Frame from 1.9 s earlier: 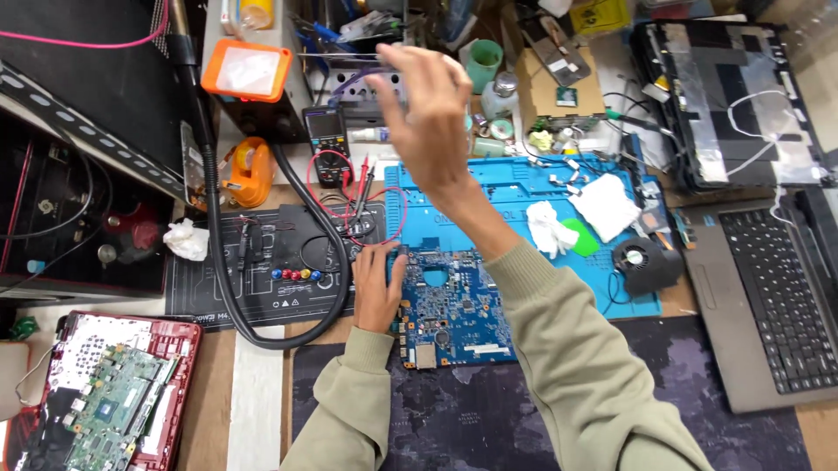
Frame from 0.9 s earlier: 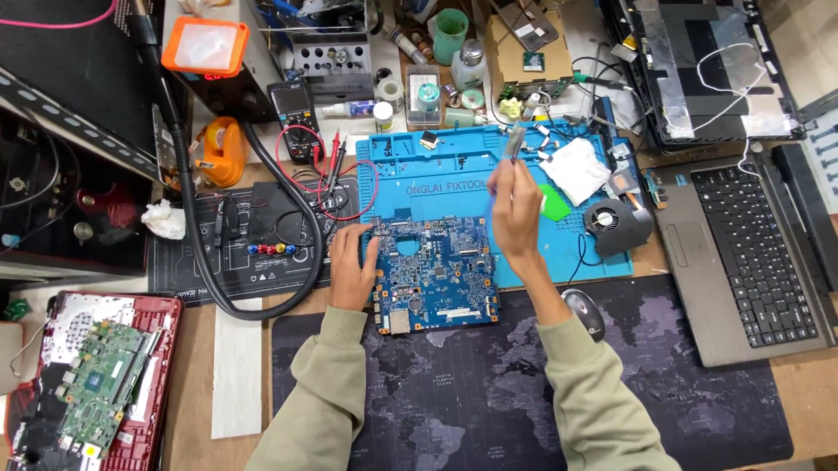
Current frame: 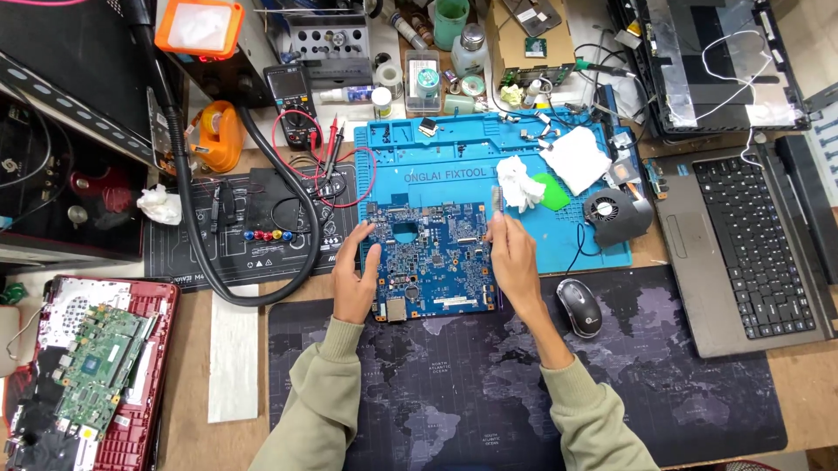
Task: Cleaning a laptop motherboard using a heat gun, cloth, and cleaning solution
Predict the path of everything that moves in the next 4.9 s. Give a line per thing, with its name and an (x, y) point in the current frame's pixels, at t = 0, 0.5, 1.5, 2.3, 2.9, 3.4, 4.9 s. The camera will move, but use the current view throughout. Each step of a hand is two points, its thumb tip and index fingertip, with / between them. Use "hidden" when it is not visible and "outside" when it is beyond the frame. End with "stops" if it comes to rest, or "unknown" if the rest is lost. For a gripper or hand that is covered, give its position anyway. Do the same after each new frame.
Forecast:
purple toothbrush: (499, 216) (500, 214) (494, 209) (465, 194) (479, 167) (494, 174) (442, 258)
right hand: (499, 215)/(489, 244) (501, 213)/(488, 241) (498, 228)/(496, 215) (459, 216)/(463, 219) (474, 193)/(486, 186) (486, 192)/(488, 172) (460, 273)/(450, 268)

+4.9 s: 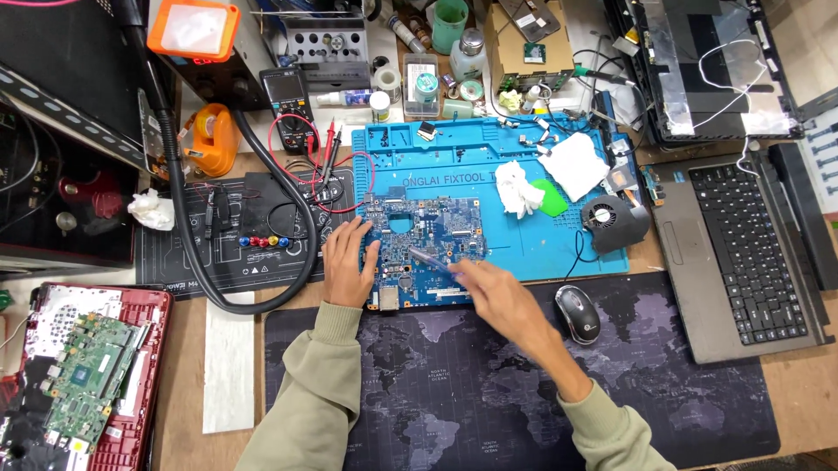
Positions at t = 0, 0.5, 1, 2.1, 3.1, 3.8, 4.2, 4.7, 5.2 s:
purple toothbrush: (443, 266) (454, 267) (489, 245) (490, 270) (489, 282) (496, 300) (493, 265) (473, 263) (473, 257)
right hand: (461, 281)/(451, 276) (476, 286)/(464, 278) (507, 267)/(492, 252) (505, 291)/(496, 278) (505, 302)/(494, 290) (512, 323)/(500, 307) (509, 284)/(500, 270) (487, 285)/(475, 275) (485, 276)/(472, 266)

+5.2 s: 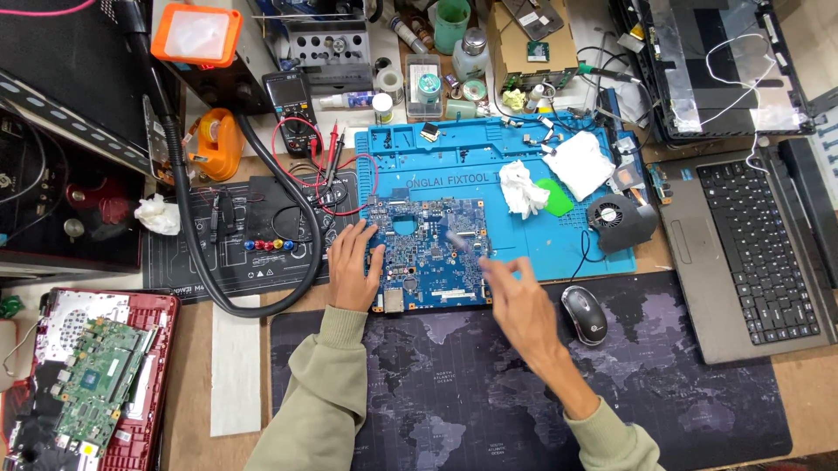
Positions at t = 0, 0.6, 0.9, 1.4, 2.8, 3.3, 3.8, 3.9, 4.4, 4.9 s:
purple toothbrush: (478, 259) (423, 277) (412, 288) (407, 280) (474, 207) (501, 206) (506, 215) stops
crumpled white cloth: (521, 190) (521, 190) (521, 190) (521, 190) (521, 190) (521, 190) (522, 172) (518, 171) (457, 180) (408, 196)
left hand: (381, 247)/(377, 229) (380, 247)/(377, 230) (376, 245)/(376, 230) (369, 247)/(374, 229) (368, 245)/(363, 221) stops
right hand: (491, 278)/(478, 268) (443, 290)/(433, 288) (420, 299)/(413, 292) (421, 283)/(414, 285) (479, 220)/(478, 205) (504, 215)/(504, 207) (510, 183)/(514, 163) (514, 182)/(512, 169) (468, 187)/(452, 182) (413, 209)/(396, 201)

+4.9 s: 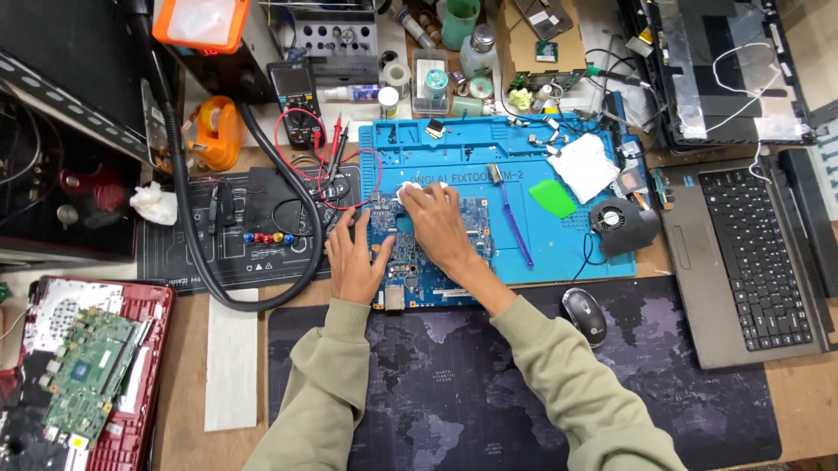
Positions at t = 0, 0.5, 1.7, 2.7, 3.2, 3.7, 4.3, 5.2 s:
right hand: (418, 206)/(400, 197) (422, 220)/(396, 188) (427, 230)/(404, 193) (424, 223)/(402, 194) (426, 230)/(401, 197) (421, 221)/(397, 196) (420, 215)/(399, 190) (424, 229)/(397, 195)

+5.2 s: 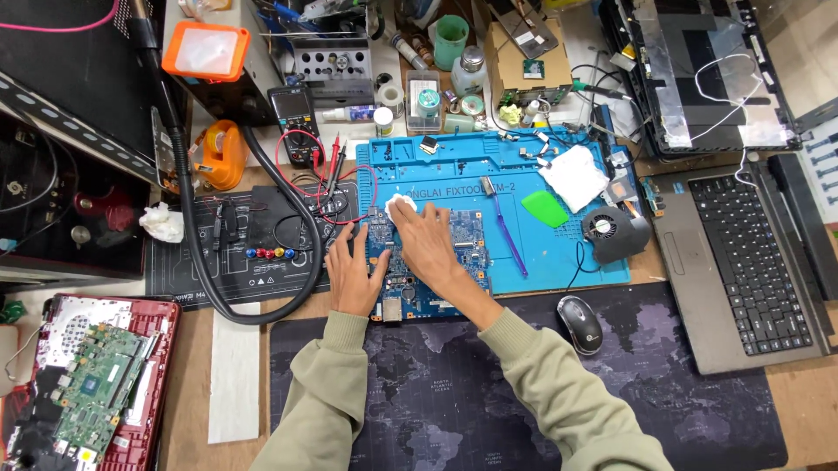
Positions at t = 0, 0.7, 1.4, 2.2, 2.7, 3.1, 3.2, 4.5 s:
crumpled white cloth: (399, 207) (414, 208) (418, 209) (416, 226) (401, 225) (400, 231) (401, 235) (424, 224)
left hand: (387, 251)/(366, 229) (387, 251)/(367, 227) (386, 251)/(366, 227) (387, 250)/(366, 226) (383, 250)/(366, 226) (371, 247)/(366, 226) stops
right hand: (418, 240)/(391, 208) (426, 240)/(407, 208) (439, 228)/(411, 203) (427, 249)/(411, 228) (410, 250)/(392, 227) (417, 255)/(393, 236) (419, 258)/(395, 241) (435, 251)/(414, 225)

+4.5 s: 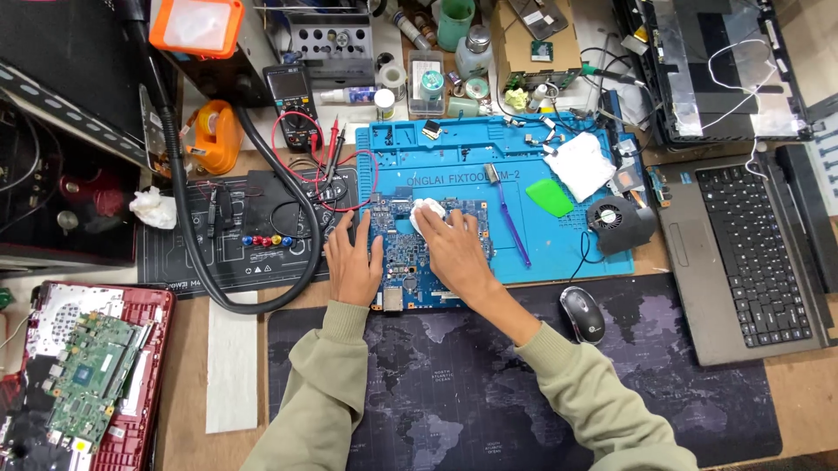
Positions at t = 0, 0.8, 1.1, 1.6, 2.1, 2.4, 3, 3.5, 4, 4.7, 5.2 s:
crumpled white cloth: (427, 213) (426, 223) (428, 221) (486, 210) (486, 205) (486, 203) (488, 205) (485, 210) (483, 212) stops
small pale green squeeze bottle: (463, 107) (463, 107) (463, 107) (463, 107) hidden hidden hidden (487, 127) (453, 177) (405, 271) (405, 275)
left hand: (376, 238)/(369, 215) (378, 238)/(369, 215) (377, 239)/(368, 215) (442, 160)/(445, 145) (484, 119)/(482, 108) (475, 112)/(479, 102) (482, 106)/(492, 97) (477, 114)/(484, 89) (456, 169)/(472, 141) (405, 229)/(424, 242) (405, 236)/(423, 247)
right hand: (438, 241)/(417, 215) (436, 253)/(418, 224) (447, 241)/(421, 231) (500, 226)/(482, 218) (500, 224)/(482, 213) (498, 225)/(482, 213) (502, 225)/(485, 215) (501, 226)/(484, 217) (498, 226)/(482, 220) stops

